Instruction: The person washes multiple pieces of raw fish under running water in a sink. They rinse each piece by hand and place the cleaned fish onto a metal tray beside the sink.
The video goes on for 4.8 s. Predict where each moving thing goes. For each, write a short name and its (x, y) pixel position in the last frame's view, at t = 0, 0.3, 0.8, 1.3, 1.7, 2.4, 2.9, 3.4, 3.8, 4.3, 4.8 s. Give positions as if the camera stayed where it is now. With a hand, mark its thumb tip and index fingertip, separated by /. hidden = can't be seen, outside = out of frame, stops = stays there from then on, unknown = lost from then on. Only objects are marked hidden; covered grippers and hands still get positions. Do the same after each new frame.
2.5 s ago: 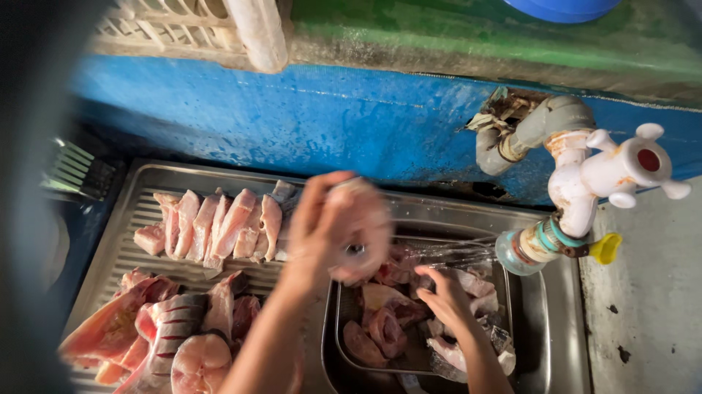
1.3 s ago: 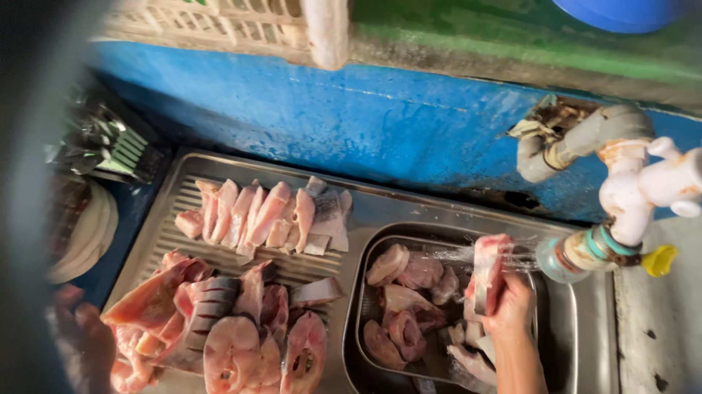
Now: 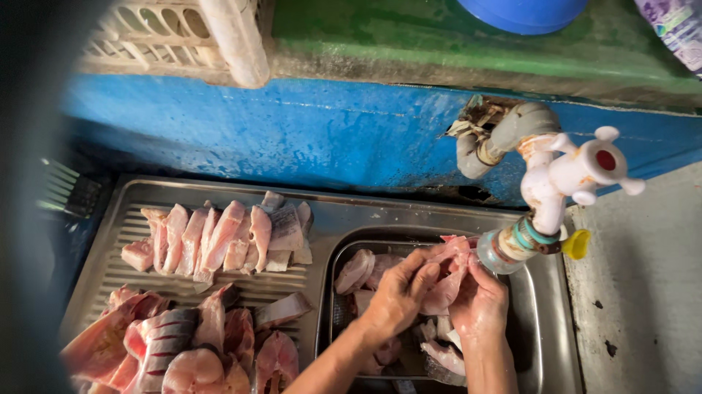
small pink fish steak: (444, 274) (381, 280) (253, 390) (249, 377) stops
large pink fish steak: (384, 268) (384, 268) (384, 268) (404, 267) (439, 267) (456, 276) (461, 274) (467, 276) (474, 285) stops
left hand: (438, 267)/(446, 253) (377, 274)/(391, 255) (264, 391)/(270, 363) (375, 302)/(364, 276) (431, 229)/(435, 240) (435, 245)/(445, 256) (446, 259)/(440, 242) (452, 267)/(444, 257) (442, 255)/(444, 258) (456, 268)/(450, 257) (426, 251)/(429, 248)
right hand: (474, 255)/(463, 238) (452, 254)/(445, 242) (398, 286)/(399, 248) (415, 279)/(419, 268) (457, 275)/(452, 275) (478, 276)/(470, 273) (478, 277)/(477, 258) (474, 284)/(475, 272) (497, 289)/(495, 264) (477, 293)/(477, 283) (505, 290)/(494, 269)

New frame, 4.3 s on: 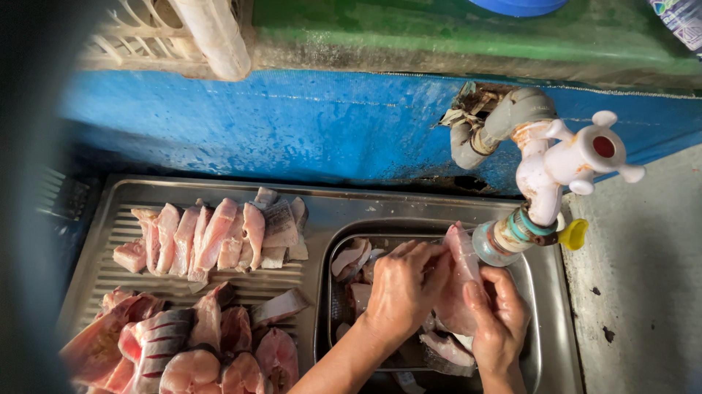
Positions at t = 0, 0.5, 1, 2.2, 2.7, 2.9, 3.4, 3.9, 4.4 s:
large pink fish steak: (457, 279) (463, 283) (462, 283) (457, 282) (460, 287) (463, 284) (457, 284) (445, 270) (251, 331)
left hand: (448, 261)/(443, 250) (419, 244)/(421, 241) (447, 267)/(449, 244) (446, 267)/(442, 247) (419, 243)/(415, 237) (410, 243)/(414, 230) (434, 258)/(445, 252) (411, 258)/(421, 250) (254, 335)/(257, 298)
right hand: (471, 285)/(471, 276) (499, 282)/(489, 261) (489, 281)/(485, 263) (478, 282)/(477, 270) (490, 283)/(485, 274) (490, 282)/(485, 268) (485, 279)/(481, 266) (473, 273)/(472, 263) (388, 302)/(389, 276)

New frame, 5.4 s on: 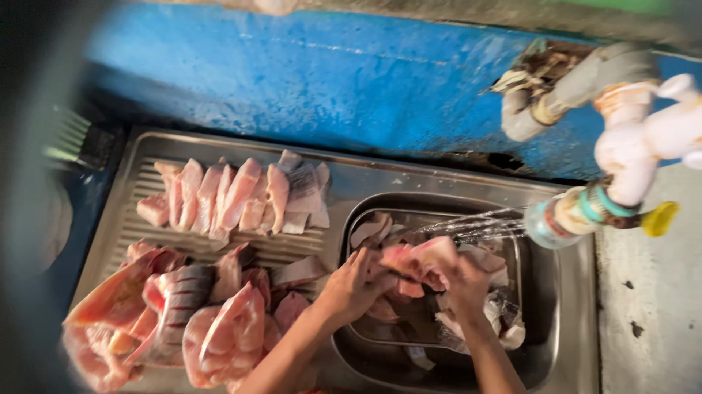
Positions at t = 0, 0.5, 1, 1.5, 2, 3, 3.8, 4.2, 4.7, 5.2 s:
fish head half: (422, 260) (477, 221) (467, 243) (461, 266) (462, 235) (469, 234) (495, 234) (474, 227) (468, 228) (447, 203)
left hand: (395, 281)/(379, 253) (464, 225)/(441, 205) (457, 245)/(438, 217) (462, 266)/(476, 208) (457, 222)/(447, 179) (452, 229)/(454, 212) (473, 240)/(462, 234) (442, 233)/(432, 242) (430, 222)/(420, 236) (442, 209)/(447, 207)
right hand: (440, 262)/(445, 266) (481, 242)/(507, 218) (470, 243)/(487, 196) (473, 263)/(471, 241) (465, 271)/(474, 249) (491, 247)/(485, 254) (485, 258)/(497, 240) (471, 248)/(485, 234) (472, 246)/(478, 227) (424, 270)/(441, 233)

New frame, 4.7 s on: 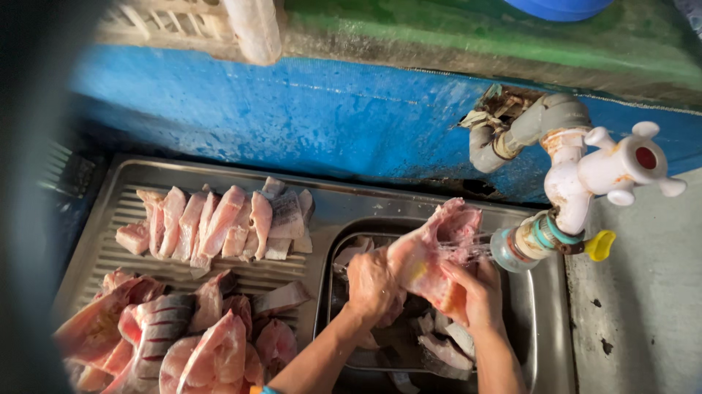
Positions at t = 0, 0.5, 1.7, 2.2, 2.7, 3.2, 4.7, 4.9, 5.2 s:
fish head half: (437, 254) (415, 232) (428, 273) (441, 272) (444, 277) (427, 268) (86, 272) (79, 280) (79, 280)
curled pink fish slice: (385, 312) (385, 312) (385, 312) hidden hidden hidden (394, 314) (411, 279) (446, 257)
left hand: (406, 245)/(397, 258) (415, 233)/(421, 231) (410, 243)/(416, 245) (438, 232)/(432, 221) (410, 211)/(433, 220) (383, 204)/(410, 214) (146, 263)/(123, 238) (264, 240)/(271, 229) (444, 251)/(436, 243)
right hand: (446, 268)/(451, 249) (401, 292)/(416, 256) (451, 274)/(449, 263) (463, 269)/(456, 263) (461, 272)/(457, 259) (455, 287)/(448, 253) (400, 300)/(397, 291) (431, 276)/(423, 261) (468, 259)/(467, 233)

